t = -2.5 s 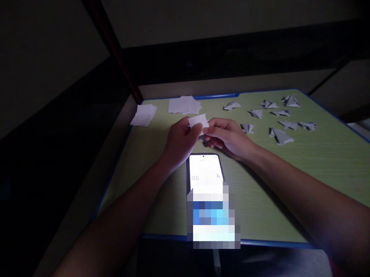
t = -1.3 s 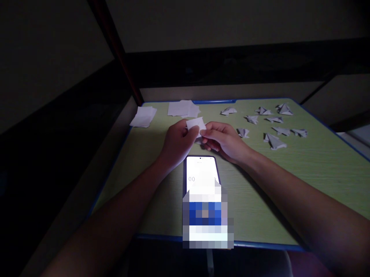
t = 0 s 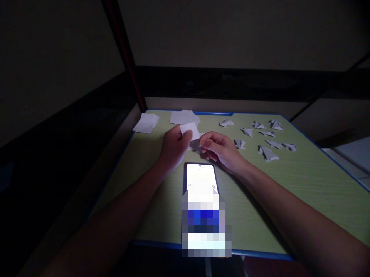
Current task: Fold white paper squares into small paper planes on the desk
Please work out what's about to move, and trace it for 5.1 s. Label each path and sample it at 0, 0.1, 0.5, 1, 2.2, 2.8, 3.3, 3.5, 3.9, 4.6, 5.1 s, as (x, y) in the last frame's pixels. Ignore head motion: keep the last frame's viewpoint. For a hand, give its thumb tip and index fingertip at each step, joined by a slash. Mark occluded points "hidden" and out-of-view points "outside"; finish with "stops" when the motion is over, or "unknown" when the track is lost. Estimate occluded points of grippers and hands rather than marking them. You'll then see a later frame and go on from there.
left hand: (191, 133)/(186, 140) (191, 134)/(187, 141) (194, 137)/(190, 144) (196, 140)/(194, 146) stops

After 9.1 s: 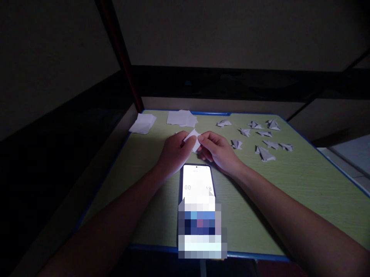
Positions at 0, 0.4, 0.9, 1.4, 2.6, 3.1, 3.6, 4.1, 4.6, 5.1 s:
right hand: (196, 137)/(200, 144) (197, 136)/(200, 144) (198, 137)/(201, 145) (198, 137)/(203, 145) (208, 213)/(198, 178) (209, 216)/(195, 183) (208, 216)/(195, 184) stops

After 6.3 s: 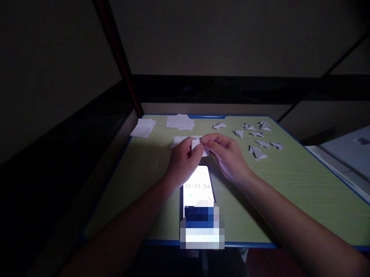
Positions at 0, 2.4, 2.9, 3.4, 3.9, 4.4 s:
partly folded white paper square: (197, 145) (199, 153) (199, 152) (199, 152) (178, 140) (179, 140)
right hand: (200, 141)/(202, 145) (200, 146)/(202, 151) (200, 145)/(202, 151) (201, 145)/(200, 147) (195, 217)/(181, 159) (194, 212)/(178, 163)

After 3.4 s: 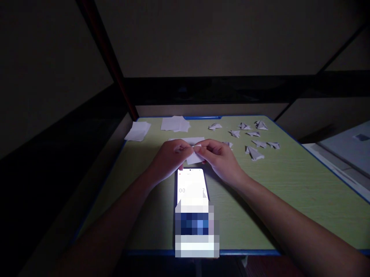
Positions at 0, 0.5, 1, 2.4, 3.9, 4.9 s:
partly folded white paper square: (194, 155) (172, 143) (173, 142) (189, 147) (194, 152) (182, 140)
left hand: (192, 149)/(190, 156) (169, 138)/(167, 141) (171, 139)/(169, 142) (186, 143)/(186, 148) (193, 148)/(190, 158) (179, 136)/(178, 147)
right hand: (194, 147)/(194, 149) (189, 223)/(174, 163) (189, 218)/(171, 167) (196, 149)/(196, 152) (196, 146)/(199, 154) (195, 160)/(198, 165)

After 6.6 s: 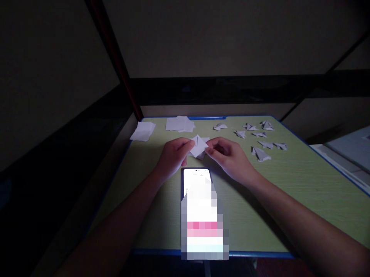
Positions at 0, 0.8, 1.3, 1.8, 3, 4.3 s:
partly folded white paper square: (198, 146) (199, 151) (202, 155) (201, 149) (202, 146) (199, 143)
left hand: (195, 143)/(194, 151) (197, 150)/(194, 156) (200, 153)/(196, 160) (198, 148)/(194, 157) (199, 147)/(197, 154) (197, 148)/(194, 156)
right hand: (205, 150)/(205, 149) (206, 147)/(208, 155) (203, 149)/(206, 154) (205, 146)/(205, 153) (207, 140)/(209, 152) (199, 154)/(206, 157)

